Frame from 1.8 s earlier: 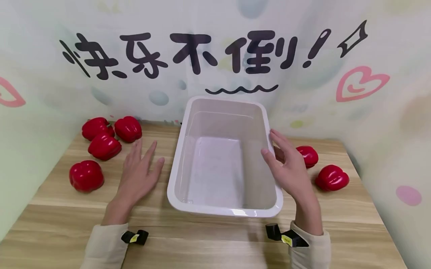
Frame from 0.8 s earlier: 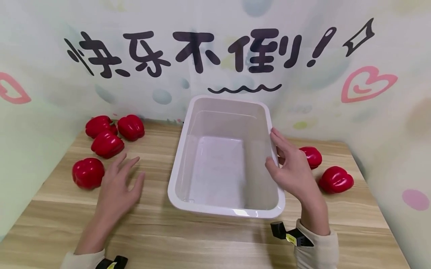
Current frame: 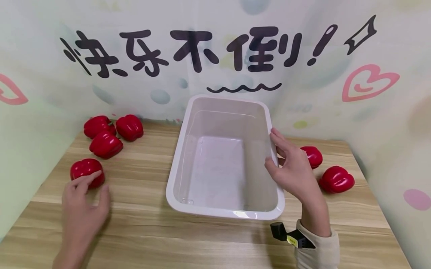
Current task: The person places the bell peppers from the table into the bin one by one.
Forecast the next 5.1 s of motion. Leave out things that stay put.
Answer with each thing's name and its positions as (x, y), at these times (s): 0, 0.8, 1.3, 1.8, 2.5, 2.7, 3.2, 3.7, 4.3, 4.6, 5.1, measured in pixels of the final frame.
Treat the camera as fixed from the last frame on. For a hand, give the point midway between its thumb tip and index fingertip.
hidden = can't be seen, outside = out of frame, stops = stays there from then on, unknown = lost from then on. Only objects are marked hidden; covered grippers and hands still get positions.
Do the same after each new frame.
red bell pepper: (87, 173) (87, 173) (86, 174) (88, 169) (89, 170) (90, 170) (91, 166) (97, 157) (124, 142) (141, 135) (157, 130)
left hand: (104, 180) (83, 180) (87, 169) (91, 159) (93, 160) (94, 161) (97, 156) (102, 146) (129, 133) (145, 126) (160, 122)

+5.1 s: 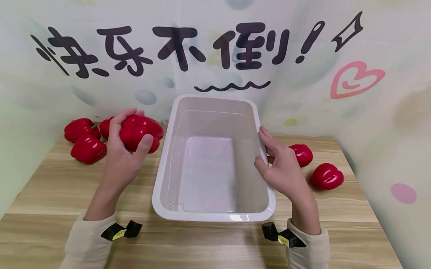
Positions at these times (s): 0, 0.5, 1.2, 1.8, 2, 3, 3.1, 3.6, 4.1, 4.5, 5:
red bell pepper: (141, 133) (147, 131) (151, 131) (159, 132) (163, 132) (171, 133) (172, 133) (209, 188) stops
left hand: (145, 124) (152, 123) (153, 124) (164, 131) (168, 133) (176, 136) (176, 137) (164, 130) (154, 135) (131, 147) (105, 159)

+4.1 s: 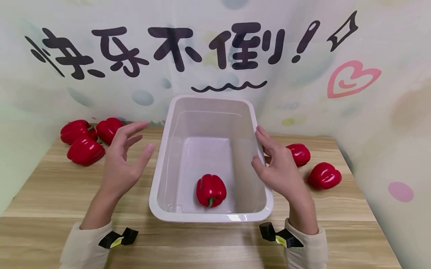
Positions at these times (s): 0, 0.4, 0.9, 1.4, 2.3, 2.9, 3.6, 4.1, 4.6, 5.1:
left hand: (150, 136) (127, 148) (102, 161) (92, 163) (83, 152) (86, 142) (89, 142) (94, 142) (92, 144) (89, 145)

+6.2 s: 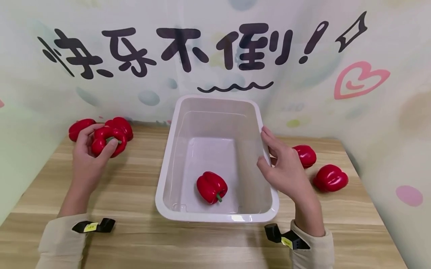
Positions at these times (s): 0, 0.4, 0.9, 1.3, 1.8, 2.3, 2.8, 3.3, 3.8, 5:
red bell pepper: (108, 142) (117, 138) (127, 141) (138, 141) (148, 140) (157, 140) (162, 139) (168, 139) (174, 141) (209, 151)
left hand: (109, 134) (118, 129) (127, 131) (138, 131) (149, 130) (157, 132) (164, 134) (169, 137) (170, 136) (138, 133)

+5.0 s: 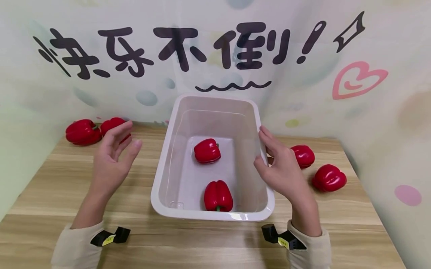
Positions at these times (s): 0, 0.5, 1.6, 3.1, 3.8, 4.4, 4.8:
left hand: (136, 133) (117, 141) (110, 140) (121, 127) stops

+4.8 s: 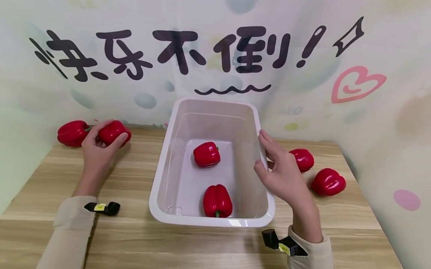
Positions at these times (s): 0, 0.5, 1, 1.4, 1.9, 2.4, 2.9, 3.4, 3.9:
red bell pepper: (114, 134) (117, 126) (124, 128) (134, 130) (144, 129) (150, 131) (156, 133) (159, 135) (161, 136)
left hand: (118, 127) (121, 122) (129, 125) (140, 129) (148, 128) (155, 132) (160, 133) (164, 135) (166, 134)

